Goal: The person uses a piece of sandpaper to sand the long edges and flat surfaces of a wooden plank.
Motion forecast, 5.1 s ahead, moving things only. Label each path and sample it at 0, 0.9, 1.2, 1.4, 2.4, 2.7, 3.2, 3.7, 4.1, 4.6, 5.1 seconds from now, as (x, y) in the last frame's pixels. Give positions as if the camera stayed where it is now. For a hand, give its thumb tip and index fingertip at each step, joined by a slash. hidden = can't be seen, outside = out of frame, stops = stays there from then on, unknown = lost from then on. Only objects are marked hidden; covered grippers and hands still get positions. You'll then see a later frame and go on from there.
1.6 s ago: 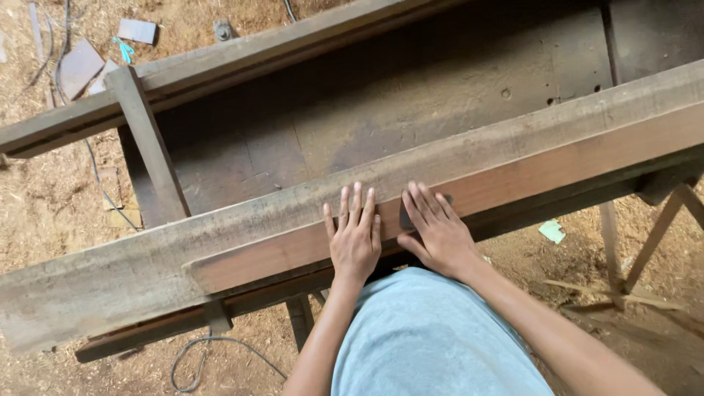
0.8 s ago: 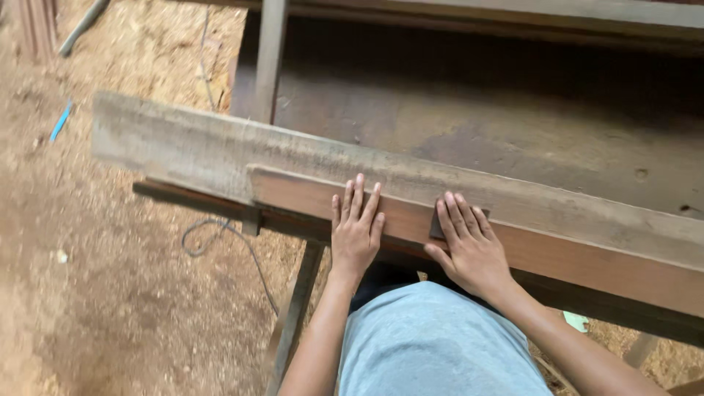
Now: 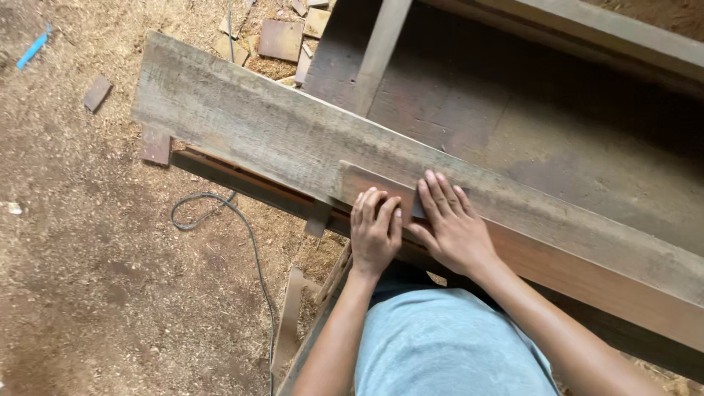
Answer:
reddish-brown wooden plank: (583, 284) (580, 281) (582, 277) (590, 280) (649, 308) (667, 315) (661, 315) (674, 314) (655, 314) (656, 310) (641, 308)
dark sandpaper piece: (437, 202) (396, 193) (418, 201) (437, 207) (575, 269) (624, 287) (645, 298) (668, 312) (701, 327) (664, 315) outside
left hand: (399, 210)/(395, 197) (379, 203)/(374, 179) (393, 206)/(391, 178) (409, 208)/(409, 180) (501, 249)/(511, 217) (545, 261)/(556, 231) (549, 259)/(559, 230) (574, 298)/(603, 267) (586, 301)/(617, 270) (583, 289)/(613, 272) (578, 281)/(604, 264)
right hand: (412, 229)/(425, 181) (381, 210)/(388, 171) (407, 214)/(412, 181) (429, 222)/(426, 190) (548, 261)/(555, 239) (580, 275)/(609, 258) (602, 297)/(644, 270) (621, 301)/(676, 279) (643, 304)/(699, 285) (638, 301)/(686, 278) (640, 301)/(692, 292)

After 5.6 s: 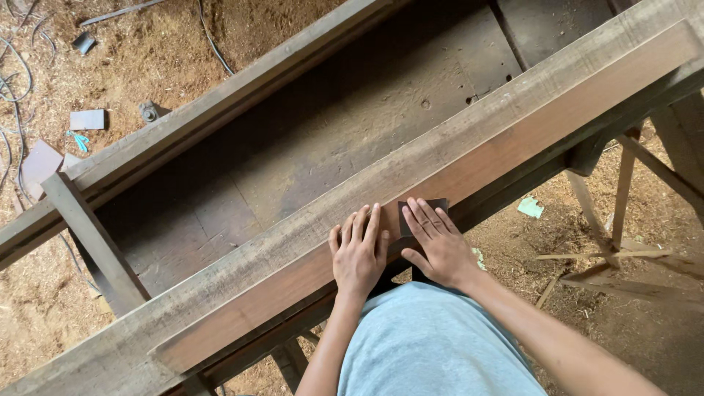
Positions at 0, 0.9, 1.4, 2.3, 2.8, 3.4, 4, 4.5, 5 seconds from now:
reddish-brown wooden plank: (435, 195) (429, 197) (459, 180) (469, 177) (443, 187) (446, 188) (446, 186) (452, 183) (442, 174)
dark sandpaper piece: (422, 217) (461, 178) (508, 142) (533, 124) (514, 136) (506, 139) (498, 156) (512, 143) (509, 142)
left hand: (386, 232)/(376, 205) (423, 217)/(410, 186) (450, 184)/(434, 169) (473, 199)/(462, 164) (469, 202)/(455, 164) (471, 201)/(451, 163) (465, 203)/(451, 163) (470, 198)/(451, 161) (472, 187)/(449, 154)
right hand: (401, 234)/(407, 186) (438, 189)/(433, 156) (487, 163)/(482, 136) (499, 144)/(492, 124) (503, 140)/(489, 124) (484, 153)/(475, 131) (476, 184)/(477, 134) (479, 165)/(482, 136) (482, 176)/(481, 132)

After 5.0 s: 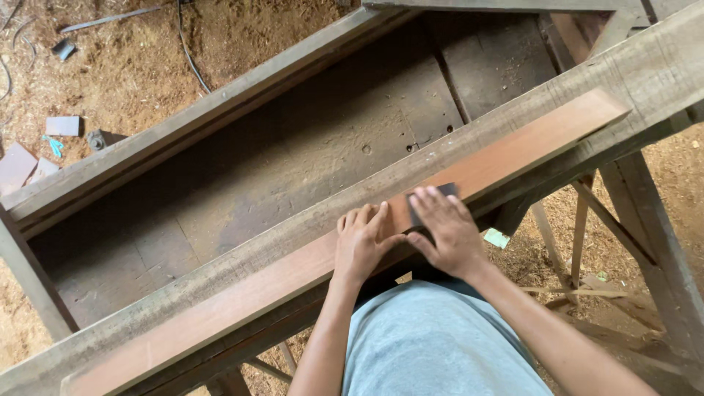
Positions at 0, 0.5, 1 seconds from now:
reddish-brown wooden plank: (376, 223) (353, 217) (364, 229)
dark sandpaper piece: (432, 204) (418, 183) (439, 195)
left hand: (404, 239)/(385, 203) (394, 218)/(374, 197) (386, 236)/(378, 214)
right hand: (403, 236)/(408, 191) (390, 224)/(394, 168) (407, 232)/(418, 179)

